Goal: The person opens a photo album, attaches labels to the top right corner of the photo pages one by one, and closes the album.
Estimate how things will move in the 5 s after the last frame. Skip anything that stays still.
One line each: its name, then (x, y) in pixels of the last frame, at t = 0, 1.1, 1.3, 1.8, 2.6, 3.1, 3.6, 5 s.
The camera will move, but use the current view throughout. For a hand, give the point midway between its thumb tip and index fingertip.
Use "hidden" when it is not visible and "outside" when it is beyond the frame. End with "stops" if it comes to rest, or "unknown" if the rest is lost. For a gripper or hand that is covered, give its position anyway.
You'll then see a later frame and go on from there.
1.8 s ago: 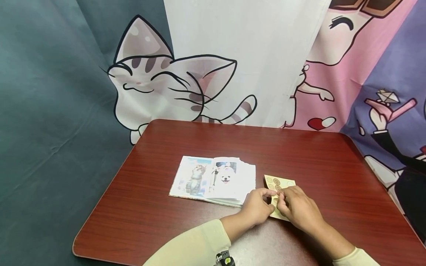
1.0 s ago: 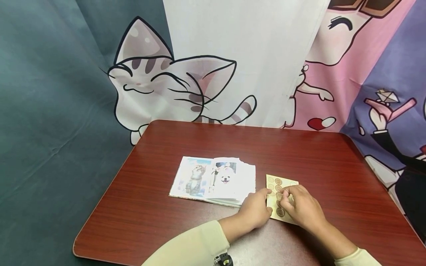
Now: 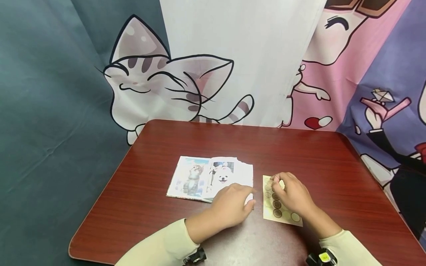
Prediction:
round gold sticker: (272, 180) (256, 177) (250, 175) (241, 169) (224, 166) (217, 163) (211, 161) (204, 162)
left hand: (255, 198) (224, 205) (224, 206) unknown
right hand: (276, 185) (262, 178) (256, 176) (245, 170) (227, 164) (220, 161) (213, 160) (205, 160)

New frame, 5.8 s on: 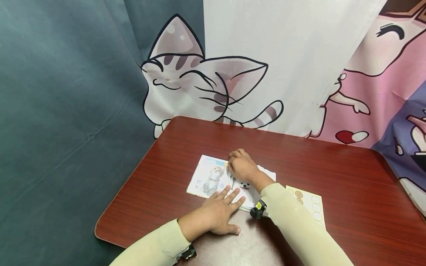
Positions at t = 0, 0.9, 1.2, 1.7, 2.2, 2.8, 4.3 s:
right hand: (228, 166) (226, 172) (234, 172) (262, 179) (273, 186) (288, 197) (299, 213)

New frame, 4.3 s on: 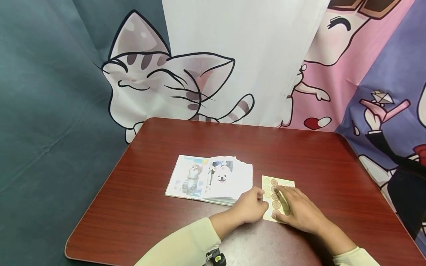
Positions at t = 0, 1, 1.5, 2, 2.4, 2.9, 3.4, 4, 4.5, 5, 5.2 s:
left hand: (265, 200) (266, 197) (269, 199) (270, 200) (270, 200) (269, 199) (267, 199) (265, 198) (265, 197) (264, 199) (254, 197)
right hand: (275, 201) (274, 199) (274, 197) (275, 198) (276, 198) (276, 199) (278, 199) (278, 199) (281, 198) (277, 191) (276, 190)

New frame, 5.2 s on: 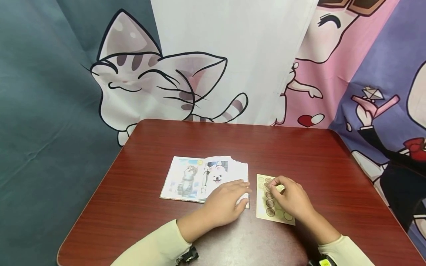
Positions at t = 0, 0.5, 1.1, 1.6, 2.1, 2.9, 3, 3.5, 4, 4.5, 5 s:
round gold sticker: (268, 185) (264, 182) (257, 175) (249, 169) (240, 162) (234, 160) (233, 160) (230, 160) (228, 162) stops
left hand: (250, 197) (231, 199) (232, 208) unknown
right hand: (271, 188) (269, 185) (260, 178) (250, 170) (243, 164) (236, 162) (235, 161) (232, 161) (230, 162) stops

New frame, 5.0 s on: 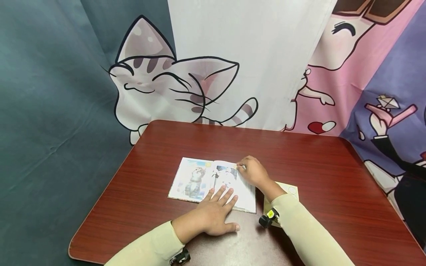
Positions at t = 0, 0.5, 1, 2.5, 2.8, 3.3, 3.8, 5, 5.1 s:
right hand: (237, 167) (244, 173) (242, 192) (242, 194) (242, 194) (242, 194) (242, 194) (249, 197) (252, 197)

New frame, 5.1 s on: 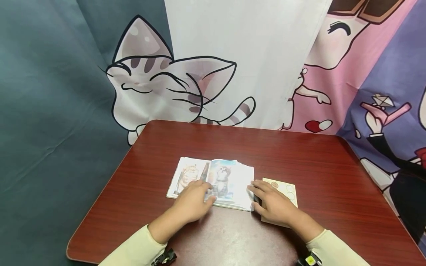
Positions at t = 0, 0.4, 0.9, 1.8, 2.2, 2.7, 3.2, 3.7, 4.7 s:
yellow sticker sheet: (280, 201) (280, 201) (280, 201) (278, 203) (277, 203) (280, 204) (281, 208) stops
left hand: (213, 193) (237, 205) (259, 204) (268, 196) (267, 192) (266, 195) (269, 196) stops
right hand: (250, 196) (264, 199) (273, 203) (275, 204) (276, 205) (277, 205) (276, 193) stops

